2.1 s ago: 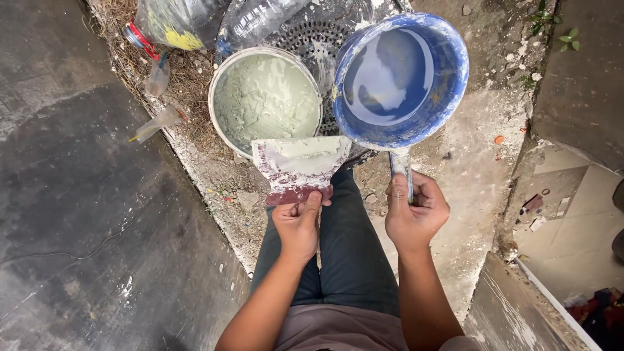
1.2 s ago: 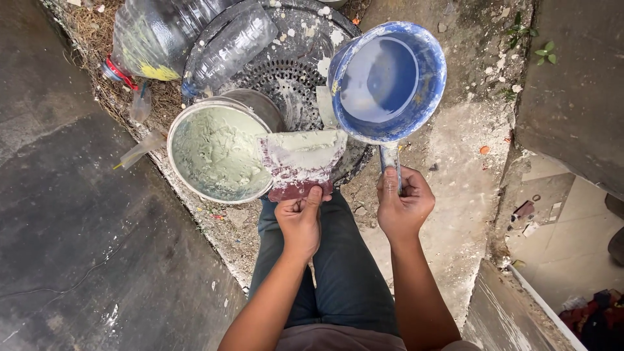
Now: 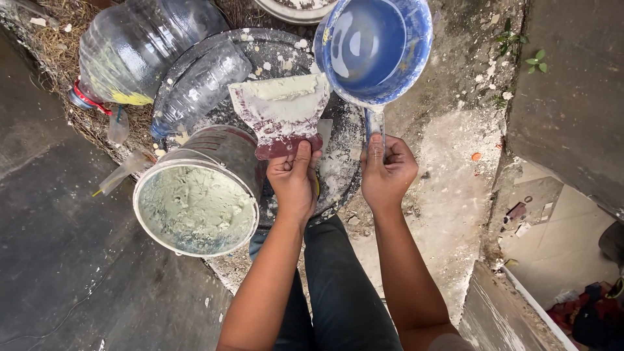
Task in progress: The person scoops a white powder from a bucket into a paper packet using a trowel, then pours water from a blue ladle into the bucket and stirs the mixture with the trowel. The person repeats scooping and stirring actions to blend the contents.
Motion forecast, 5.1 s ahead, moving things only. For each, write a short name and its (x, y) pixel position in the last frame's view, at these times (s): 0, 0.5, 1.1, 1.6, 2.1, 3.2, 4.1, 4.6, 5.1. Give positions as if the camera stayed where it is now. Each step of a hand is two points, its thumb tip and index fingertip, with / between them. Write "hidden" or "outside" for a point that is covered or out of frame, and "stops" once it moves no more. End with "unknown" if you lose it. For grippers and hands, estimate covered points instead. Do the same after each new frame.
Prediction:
maroon plastic scraper coated with putty: (284, 114) (275, 122) (283, 161) (294, 170) (305, 176) (308, 220) (283, 255) (272, 256) (206, 251)
blue plastic ladle: (373, 57) (359, 55) (330, 77) (312, 83) (316, 85) (332, 67) stops
metal trowel with yellow and black handle: (323, 146) (323, 146) (323, 146) (323, 146) (323, 146) (329, 147) (325, 232) (315, 260) (239, 265)
left hand: (303, 145)/(301, 137) (300, 152)/(297, 143) (305, 184)/(304, 178) (312, 192)/(311, 188) (320, 198)/(320, 194) (310, 245)/(313, 239) (294, 278)/(297, 272) (289, 279)/(292, 272) (232, 277)/(231, 271)
right hand: (374, 137)/(370, 144) (364, 135)/(362, 141) (355, 151)/(355, 152) (346, 154)/(345, 154) (352, 155)/(346, 153) (320, 163)/(336, 157) (326, 247)/(336, 237) (319, 264)/(333, 259) (279, 268)/(297, 259)

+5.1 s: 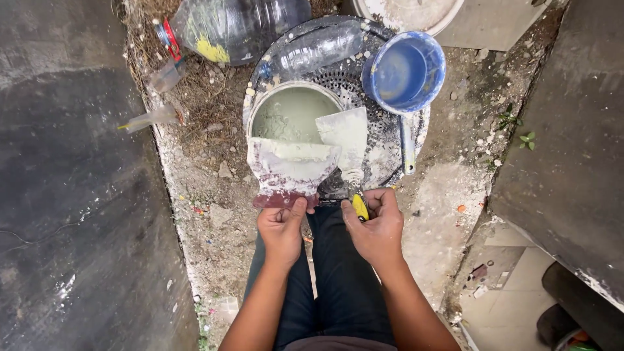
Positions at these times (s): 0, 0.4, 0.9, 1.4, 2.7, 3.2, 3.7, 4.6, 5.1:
maroon plastic scraper coated with putty: (290, 172) (284, 143) (265, 86) (239, 82) (248, 82) stops
metal trowel with yellow and black handle: (350, 166) (320, 143) (300, 119) (279, 121) (262, 128) (248, 131) (249, 138) (252, 132) (251, 128)
left hand: (303, 200)/(303, 196) (289, 173)/(289, 172) (266, 124)/(261, 122) (240, 111)/(237, 103) (248, 111)/(246, 105) stops
right hand: (346, 203)/(363, 199) (337, 177)/(347, 172) (315, 153)/(324, 135) (292, 154)/(292, 144) (283, 157)/(287, 148) (287, 157)/(291, 149) (296, 169)/(297, 160) (289, 148)/(291, 151) (281, 151)/(286, 149)

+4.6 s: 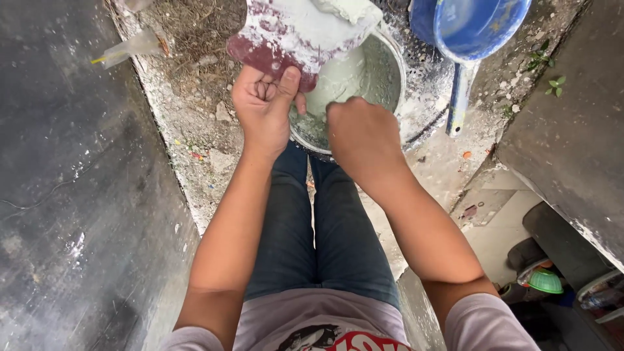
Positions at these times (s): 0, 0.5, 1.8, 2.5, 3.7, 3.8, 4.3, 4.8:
maroon plastic scraper coated with putty: (297, 32) (292, 31) (295, 41) (293, 35) (275, 32) (271, 36) stops
metal trowel with yellow and black handle: (322, 117) (321, 115) hidden (341, 88) (347, 60) (334, 72) (348, 61) (343, 62)
left hand: (293, 67)/(291, 57) (289, 69)/(286, 60) (292, 73)/(289, 68) (291, 73)/(288, 64) (279, 69)/(276, 62) (277, 69)/(275, 61) (278, 69)/(277, 63) (274, 72)/(272, 64)
right hand: (339, 121)/(340, 124) (331, 126)/(336, 122) (327, 124)/(327, 120) (349, 93)/(352, 83) (350, 98)/(349, 80) (337, 106)/(335, 96) (357, 89)/(351, 75) (352, 89)/(346, 75)

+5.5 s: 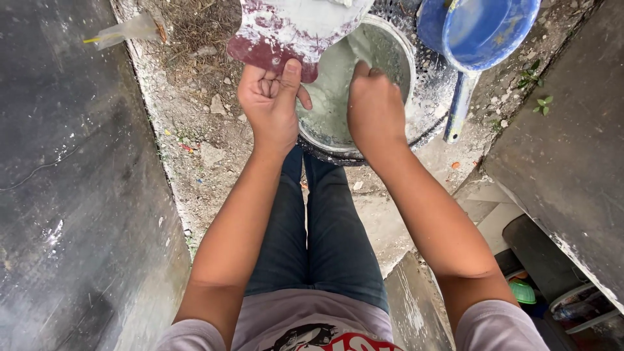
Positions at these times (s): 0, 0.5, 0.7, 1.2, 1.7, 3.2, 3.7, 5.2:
metal trowel with yellow and black handle: (362, 56) (362, 57) (319, 85) (317, 100) (334, 91) hidden hidden (328, 96)
right hand: (367, 91)/(365, 72) (358, 88)/(363, 73) (320, 110)/(321, 100) (319, 113)/(324, 100) (339, 99)/(348, 94) (339, 112)/(339, 119) (349, 130)/(349, 133) (340, 90)/(339, 82)

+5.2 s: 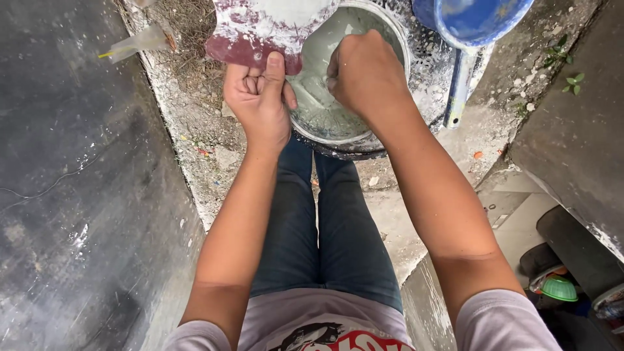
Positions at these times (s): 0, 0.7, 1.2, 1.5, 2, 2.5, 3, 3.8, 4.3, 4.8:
metal trowel with yellow and black handle: (324, 90) (328, 82) (333, 75) (336, 74) (342, 78) (327, 72) (331, 72) (311, 76) (321, 80) (332, 72)
right hand: (335, 83)/(334, 74) (338, 81)/(336, 75) (344, 77)/(346, 69) (354, 67)/(355, 62) (353, 75)/(355, 67) (335, 80)/(345, 72) (345, 70)/(354, 68) (314, 96)/(324, 89) (326, 99)/(332, 86) (333, 97)/(339, 89)

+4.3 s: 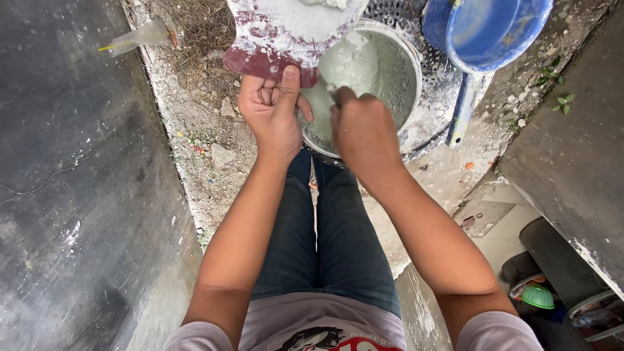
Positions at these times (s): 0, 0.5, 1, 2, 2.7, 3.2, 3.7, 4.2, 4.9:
maroon plastic scraper coated with putty: (287, 29) (292, 25) (291, 26) (292, 32) (299, 33) (305, 33) (302, 26) (298, 67) (275, 95)
metal trowel with yellow and black handle: (332, 90) (344, 83) (351, 74) (349, 78) (360, 78) (370, 64) (371, 75) (381, 88) (344, 75)
left hand: (290, 68)/(289, 61) (294, 65)/(292, 56) (292, 65)/(290, 56) (291, 70)/(291, 60) (297, 72)/(296, 63) (302, 72)/(302, 64) (300, 70)/(298, 60) (297, 115)/(296, 104) (272, 145)/(272, 134)
right hand: (337, 109)/(343, 97) (343, 107)/(349, 99) (349, 103)/(353, 91) (351, 111)/(352, 88) (367, 115)/(363, 90) (368, 104)/(369, 78) (374, 105)/(383, 90) (382, 115)/(394, 108) (342, 94)/(344, 94)

